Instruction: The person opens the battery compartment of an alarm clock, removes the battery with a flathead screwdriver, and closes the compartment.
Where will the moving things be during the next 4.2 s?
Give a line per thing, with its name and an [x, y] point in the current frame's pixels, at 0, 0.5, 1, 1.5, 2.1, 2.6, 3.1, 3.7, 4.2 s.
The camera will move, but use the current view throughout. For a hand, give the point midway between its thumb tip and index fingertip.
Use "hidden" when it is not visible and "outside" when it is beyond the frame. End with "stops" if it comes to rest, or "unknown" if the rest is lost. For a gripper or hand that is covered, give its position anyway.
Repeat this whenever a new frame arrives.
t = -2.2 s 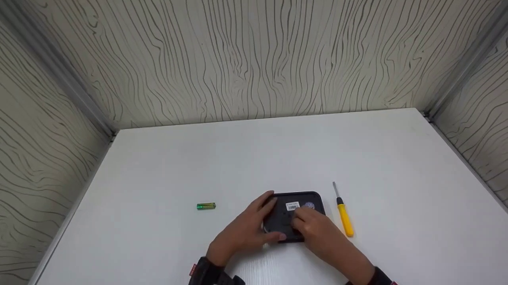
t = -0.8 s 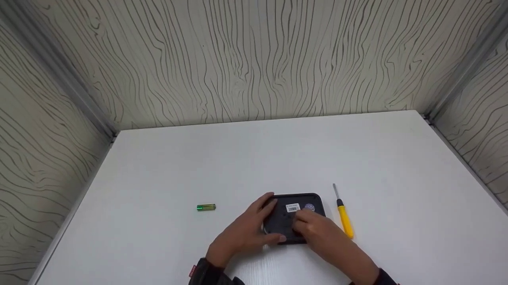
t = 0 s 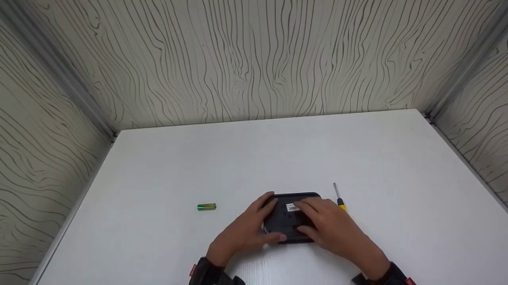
right hand: [302, 224] [307, 223] [312, 224] [316, 223] [318, 223] [321, 222] [321, 226] [316, 234] [314, 235]

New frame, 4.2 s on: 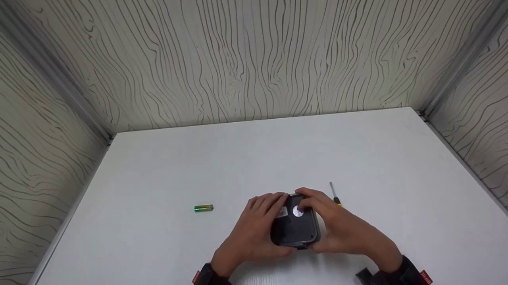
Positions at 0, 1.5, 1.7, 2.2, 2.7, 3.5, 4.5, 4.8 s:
black rectangular alarm clock: [294, 220] [288, 211] [287, 211] [286, 212] [288, 213] [292, 216] [288, 216] [286, 219]
left hand: [299, 227] [290, 217] [289, 217] [287, 215] [288, 216] [290, 219] [281, 215] [285, 217]
right hand: [311, 234] [315, 217] [314, 217] [311, 222] [303, 229] [299, 233] stops

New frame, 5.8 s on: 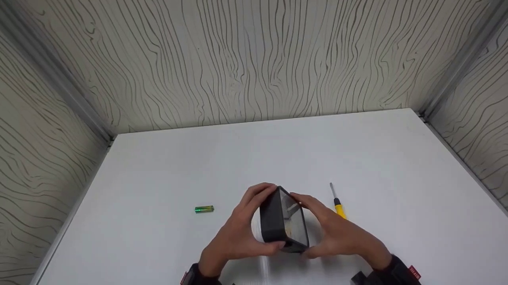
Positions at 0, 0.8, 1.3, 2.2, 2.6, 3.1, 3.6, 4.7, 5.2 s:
left hand: [287, 219] [276, 211] [276, 211] [274, 211] [273, 212] [271, 213] [269, 216] [270, 220] [270, 222]
right hand: [302, 230] [308, 226] [306, 222] [310, 221] stops

